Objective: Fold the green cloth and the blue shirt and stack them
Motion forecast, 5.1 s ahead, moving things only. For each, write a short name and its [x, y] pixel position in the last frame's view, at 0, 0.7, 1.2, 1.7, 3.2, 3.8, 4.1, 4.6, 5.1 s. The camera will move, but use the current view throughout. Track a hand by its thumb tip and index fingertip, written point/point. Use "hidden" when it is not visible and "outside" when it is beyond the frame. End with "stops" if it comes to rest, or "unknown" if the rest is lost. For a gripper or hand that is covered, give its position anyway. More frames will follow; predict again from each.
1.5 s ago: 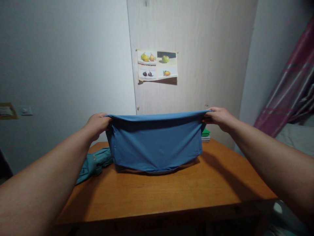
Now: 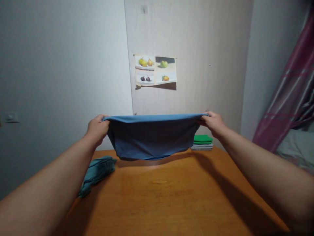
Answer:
blue shirt: [155, 136] [161, 189] [160, 194] [163, 197] stops
left hand: [112, 123]/[113, 121] [99, 216]/[109, 208] [94, 233]/[106, 221] [114, 210]/[119, 202] [164, 178]/[161, 169] [161, 177]/[163, 174] [161, 176]/[163, 173] [161, 177]/[158, 169] [158, 174]/[149, 166]
right hand: [199, 119]/[200, 117] [227, 198]/[223, 196] [238, 212]/[230, 208] [222, 191]/[216, 191] [184, 187]/[181, 180] [163, 174]/[163, 167] [164, 172]/[167, 166] [163, 170]/[169, 162] [165, 169]/[170, 162]

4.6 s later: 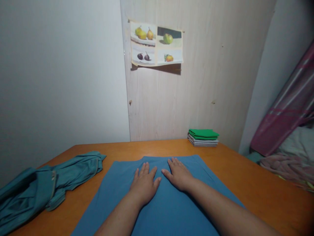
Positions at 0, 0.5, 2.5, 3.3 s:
left hand: [160, 179]/[156, 168] [157, 176]/[145, 164] unknown
right hand: [162, 170]/[169, 160] [164, 169]/[170, 160] [195, 164]/[189, 161] [196, 155]/[195, 157]

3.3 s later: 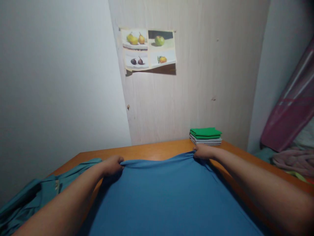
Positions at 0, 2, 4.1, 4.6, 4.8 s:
blue shirt: [167, 200] [166, 213] [179, 203] [180, 195] [182, 195]
left hand: [122, 169]/[123, 170] [120, 180]/[117, 179] [165, 153]/[166, 151] [171, 147]/[173, 142] [173, 146]/[175, 142]
right hand: [198, 157]/[197, 159] [222, 194]/[222, 192] [194, 160]/[195, 163] [175, 154]/[174, 155] [181, 148]/[181, 148]

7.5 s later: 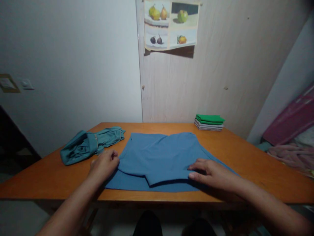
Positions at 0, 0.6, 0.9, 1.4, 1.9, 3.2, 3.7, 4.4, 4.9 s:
blue shirt: [162, 162] [165, 159] [166, 163] [167, 163] [166, 164] [165, 158] [166, 160] [170, 158] [168, 156]
right hand: [191, 176]/[188, 174] [192, 166]/[189, 166] [185, 149]/[193, 156] [203, 177]/[193, 173] [210, 159]/[206, 160] [189, 134]/[190, 134] unknown

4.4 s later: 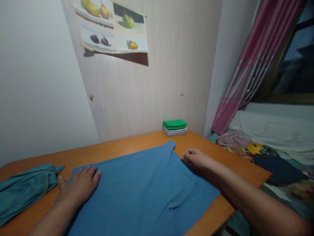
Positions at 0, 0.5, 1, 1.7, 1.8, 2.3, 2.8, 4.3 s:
blue shirt: [140, 193] [136, 193] [135, 197] [134, 211] [134, 211] [134, 211] [134, 211] [166, 181]
left hand: [99, 172]/[97, 169] [108, 174]/[105, 167] [109, 174]/[106, 167] [110, 174]/[108, 167] [110, 174]/[108, 167] [112, 175]/[109, 168] [105, 174]/[102, 170] [170, 152]/[166, 148]
right hand: [182, 155]/[186, 159] [189, 167]/[192, 169] [196, 173]/[196, 169] [184, 186]/[181, 171] [183, 184]/[180, 172] [177, 194]/[174, 177] [177, 194]/[175, 178] [175, 143]/[173, 138]

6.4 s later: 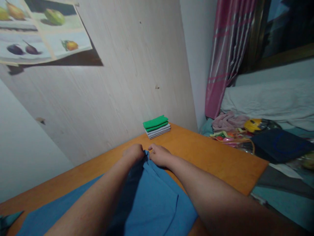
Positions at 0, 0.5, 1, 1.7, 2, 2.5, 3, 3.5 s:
blue shirt: [135, 205] [136, 205] [138, 204] [134, 200] [135, 199] [134, 199] [135, 200] [129, 211]
left hand: [144, 155]/[142, 153] [142, 150]/[141, 148] [148, 149]/[145, 147] [145, 148]/[148, 148] [144, 157]/[150, 157] [147, 155]/[145, 157] [147, 155]/[149, 153] [148, 154]/[149, 148]
right hand: [151, 155]/[149, 150] [152, 165]/[147, 164] [144, 162]/[149, 160] unknown

